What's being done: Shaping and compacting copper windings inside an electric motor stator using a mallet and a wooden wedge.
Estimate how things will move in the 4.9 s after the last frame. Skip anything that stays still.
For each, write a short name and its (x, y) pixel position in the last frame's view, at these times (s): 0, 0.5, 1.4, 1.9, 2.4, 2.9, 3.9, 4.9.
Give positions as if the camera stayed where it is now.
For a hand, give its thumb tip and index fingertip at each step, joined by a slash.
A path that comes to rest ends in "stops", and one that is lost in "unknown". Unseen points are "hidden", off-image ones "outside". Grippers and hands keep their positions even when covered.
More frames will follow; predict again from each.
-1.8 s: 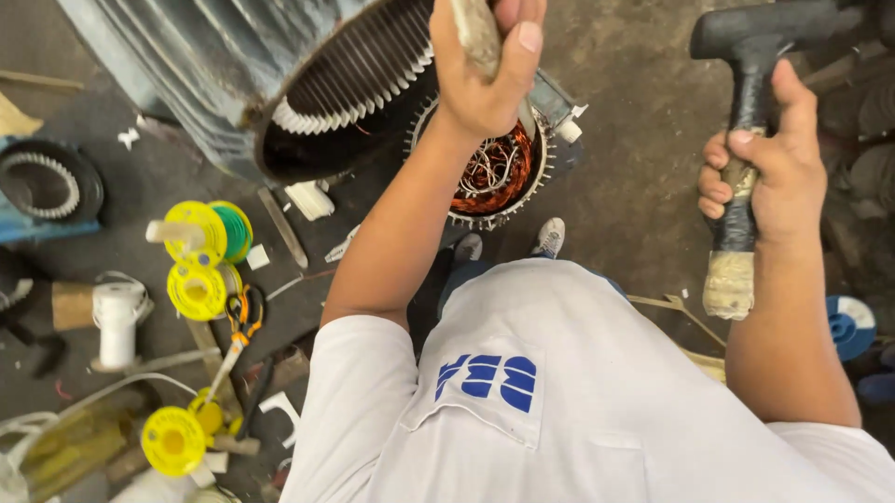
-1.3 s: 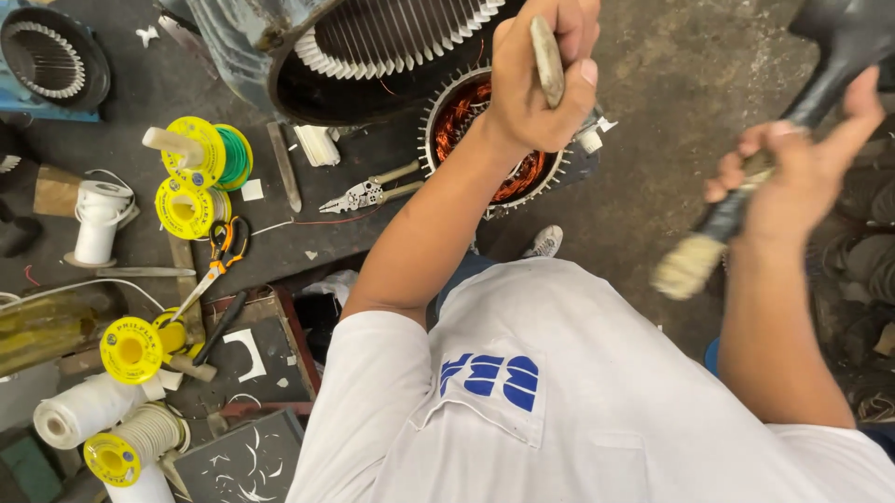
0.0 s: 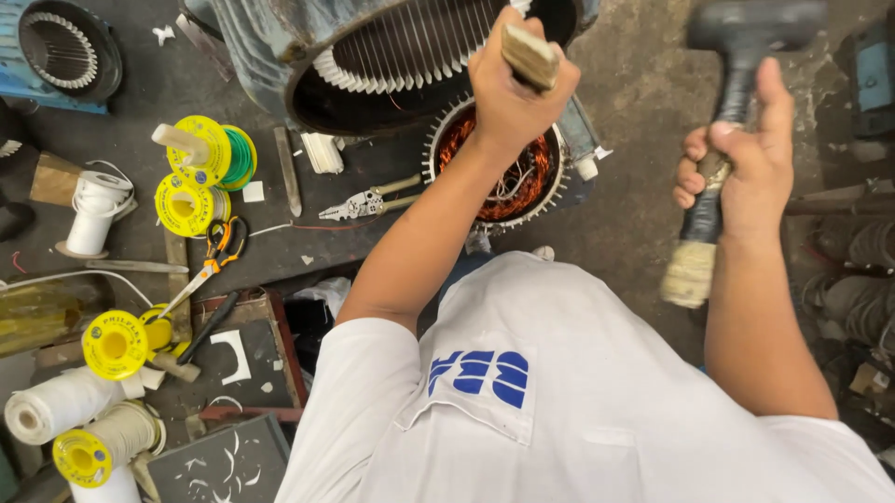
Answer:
black mallet with taped handle: (727, 133) (660, 137) (615, 121) (600, 203) (683, 183) (709, 185) (601, 203) (605, 93)
flat wooden wedge: (529, 61) (547, 78) (567, 155) (567, 155) (567, 155) (534, 97) (404, 141) (425, 223)
left hand: (574, 64)/(550, 70) (571, 71)/(551, 83) (438, 188)/(420, 178) (435, 123)/(444, 101) (591, 216)/(575, 126) (578, 84)/(559, 104) (426, 116)/(424, 103) (433, 190)/(428, 188)
right hand: (704, 137)/(763, 69) (625, 160)/(643, 94) (584, 128)/(600, 120) (570, 210)/(586, 203) (656, 181)/(667, 170) (690, 187)/(736, 126) (551, 216)/(571, 197) (569, 81)/(568, 72)

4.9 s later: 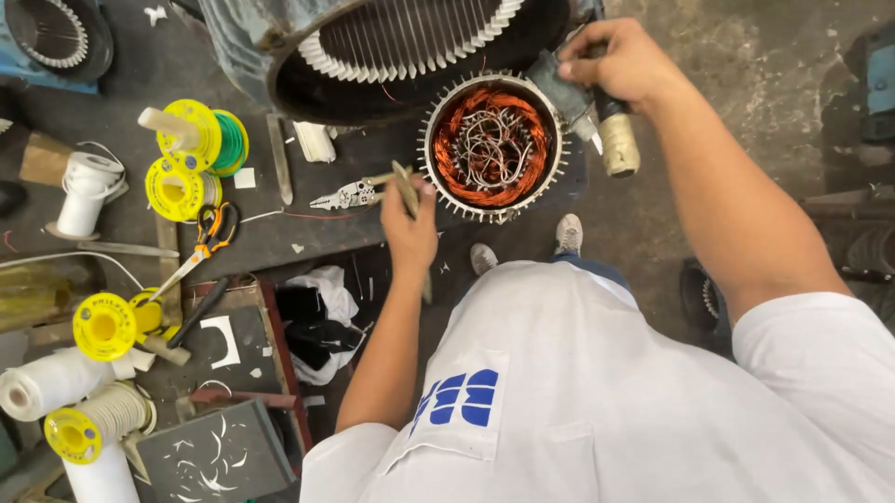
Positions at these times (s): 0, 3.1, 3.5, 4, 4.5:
black mallet with taped handle: (601, 87) (521, 304) (527, 251) (508, 221) (561, 197)
flat wooden wedge: (413, 217) (487, 160) (210, 141) (405, 96) (369, 176)
small stator with copper windings: (492, 145) (390, 135) (390, 135) (468, 142) (480, 160)
left hand: (422, 182)/(418, 180) (540, 167)/(518, 167) (340, 154)/(342, 141) (441, 97)/(459, 58) (405, 165)/(420, 129)
right hand: (564, 73)/(564, 63) (507, 292)/(574, 282) (493, 228)/(553, 221) (440, 195)/(535, 192) (494, 246)/(558, 169)

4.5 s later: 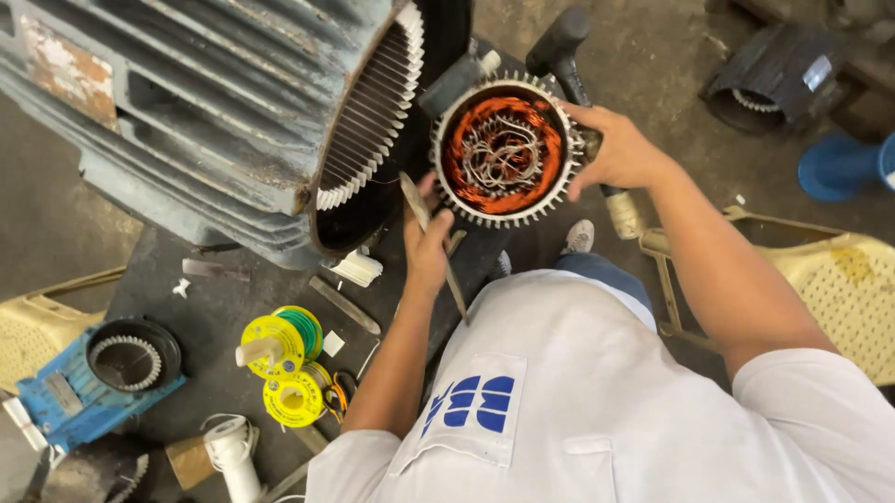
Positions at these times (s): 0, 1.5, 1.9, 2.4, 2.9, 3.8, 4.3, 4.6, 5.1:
black mallet with taped handle: (587, 119) (710, 71) (755, 17) (794, 49) (712, 128) (817, 192) (616, 227) (698, 240) (620, 260)
flat wooden wedge: (434, 245) (519, 48) (494, 61) (529, 51) (534, 63) (552, 109) (525, 125) (546, 123) (582, 144)
left hand: (450, 212)/(433, 179) (534, 30)/(514, 13) (505, 60)/(505, 49) (564, 59)/(545, 53) (562, 81)/(563, 77) (580, 144)/(572, 124) (531, 114)/(547, 126) (562, 156)/(566, 138) (575, 173)/(601, 146)
right hand: (571, 206)/(562, 104) (691, 100)/(716, 5) (719, 31)/outside (768, 69)/outside (687, 154)/(721, 55) (801, 187)/(894, 141) (609, 243)/(632, 189) (670, 245)/(747, 181) (598, 272)/(651, 201)

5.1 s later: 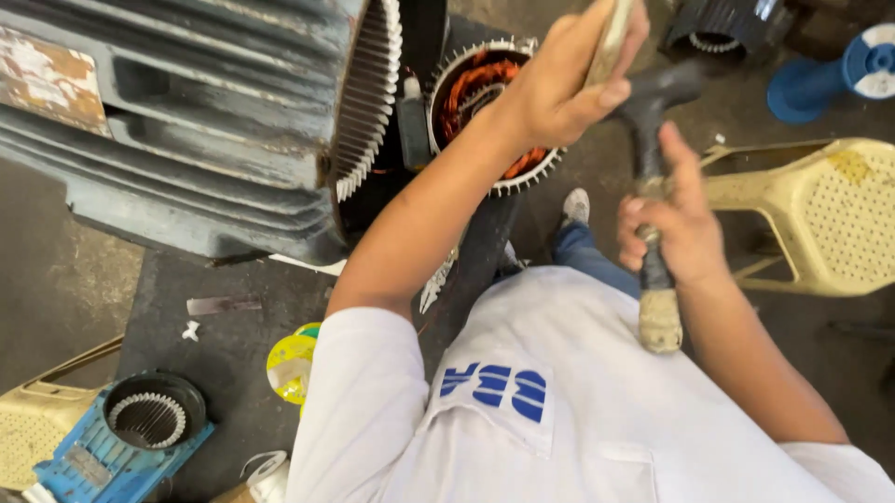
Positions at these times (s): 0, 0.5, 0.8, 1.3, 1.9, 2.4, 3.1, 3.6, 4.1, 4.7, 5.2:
black mallet with taped handle: (652, 189) (635, 217) (727, 174) (647, 182) (687, 158) (645, 116) outside (571, 46) (574, 91) outside outside
flat wooden wedge: (607, 49) (603, 49) (581, 19) (595, 21) (577, 16) (543, 12) (444, 36) (439, 220) (423, 202) (487, 244) (512, 58)
small stator with copper windings: (496, 117) (496, 117) (496, 117) (496, 117) (496, 117) (496, 117) (496, 117) (492, 115) (493, 116) (495, 90) (503, 91)
left hand: (610, 77)/(624, 52) (613, 83)/(624, 63) (615, 34)/(586, 35) (619, 47)/(610, 18) (614, 52)/(598, 36) (584, 31)/outside (466, 60)/(424, 8) (425, 176)/(387, 175) (426, 154)/(400, 146) (493, 202)/(463, 191) (571, 14)/(530, 51)
right hand: (631, 206)/(670, 120) (614, 219)/(650, 143) (702, 179)/(767, 97) (630, 193)/(659, 105) (665, 169)/(719, 91) (619, 143)/(652, 45) (656, 29)/outside (577, 108)/(524, 35) (558, 174)/(556, 52) (560, 78)/(524, 17) outside

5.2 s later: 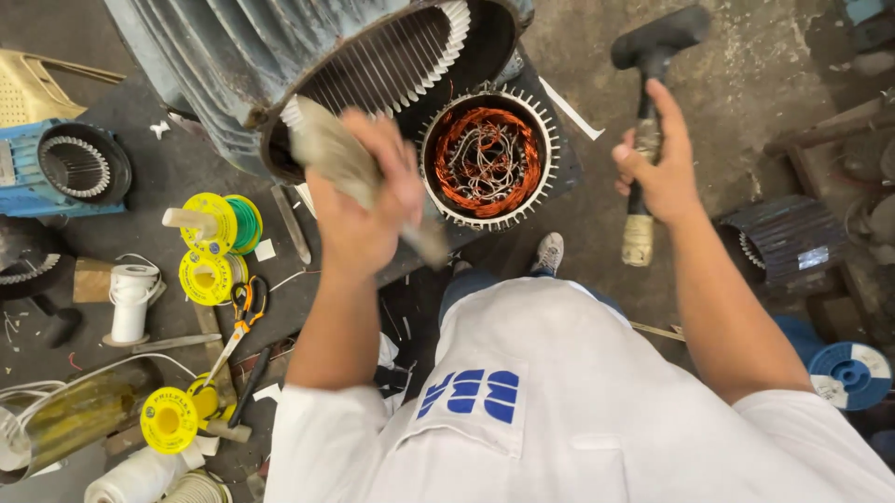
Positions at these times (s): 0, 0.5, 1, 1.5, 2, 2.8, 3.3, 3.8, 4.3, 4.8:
black mallet with taped handle: (647, 129) (677, 195) (625, 255) (663, 300) (694, 338) (544, 284) (586, 336) (595, 347) (625, 379) (553, 307)
flat wooden wedge: (366, 179) (482, 80) (488, 93) (495, 111) (460, 87) (497, 126) (512, 146) (506, 160) (505, 167) (426, 136)
left hand: (417, 186)/(401, 180) (515, 47)/(517, 91) (523, 76)/(494, 97) (534, 109)/(498, 121) (500, 74)/(486, 102) (530, 127)/(507, 146) (545, 147)/(505, 157) (531, 170)/(506, 175) (517, 179)/(507, 171) (457, 135)/(450, 143)
right hand: (614, 152)/(647, 85) (646, 201)/(702, 145) (596, 252)/(663, 218) (632, 291)/(714, 281) (680, 325)/(776, 339) (534, 294)/(598, 251) (564, 336)/(637, 309) (569, 324)/(646, 332) (599, 351)/(671, 385) (530, 305)/(602, 278)

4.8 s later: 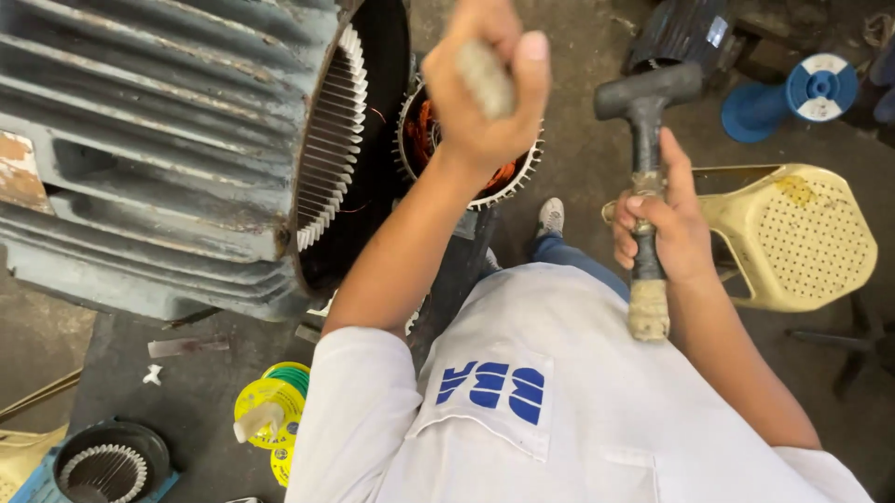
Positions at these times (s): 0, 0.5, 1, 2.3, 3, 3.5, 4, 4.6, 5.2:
black mallet with taped handle: (646, 184) (549, 126) (544, 70) (572, 77) (694, 85) (624, 139) (681, 165) (603, 183) (602, 197)
flat wooden wedge: (487, 81) (404, 265) (448, 261) (430, 206) outside (522, 21) (542, 88) (539, 22) (529, 24)
small stator with copper windings: (467, 140) (465, 130) (467, 127) (474, 120) stops
left hand: (531, 39)/(509, 72) (430, 224)/(390, 204) (469, 236)/(444, 215) (471, 160)/(442, 163) outside outside/(537, 22) outside/(564, 35) (580, 5)/(578, 22) (572, 26)/(561, 28)
right hand: (626, 200)/(664, 124) (513, 189)/(537, 88) (539, 149)/(518, 52) (583, 88)/(539, 55) (700, 89)/(702, 25) (621, 139)/(628, 78) (688, 161)/(709, 102) (592, 180)/(611, 125) (603, 186)/(611, 136)

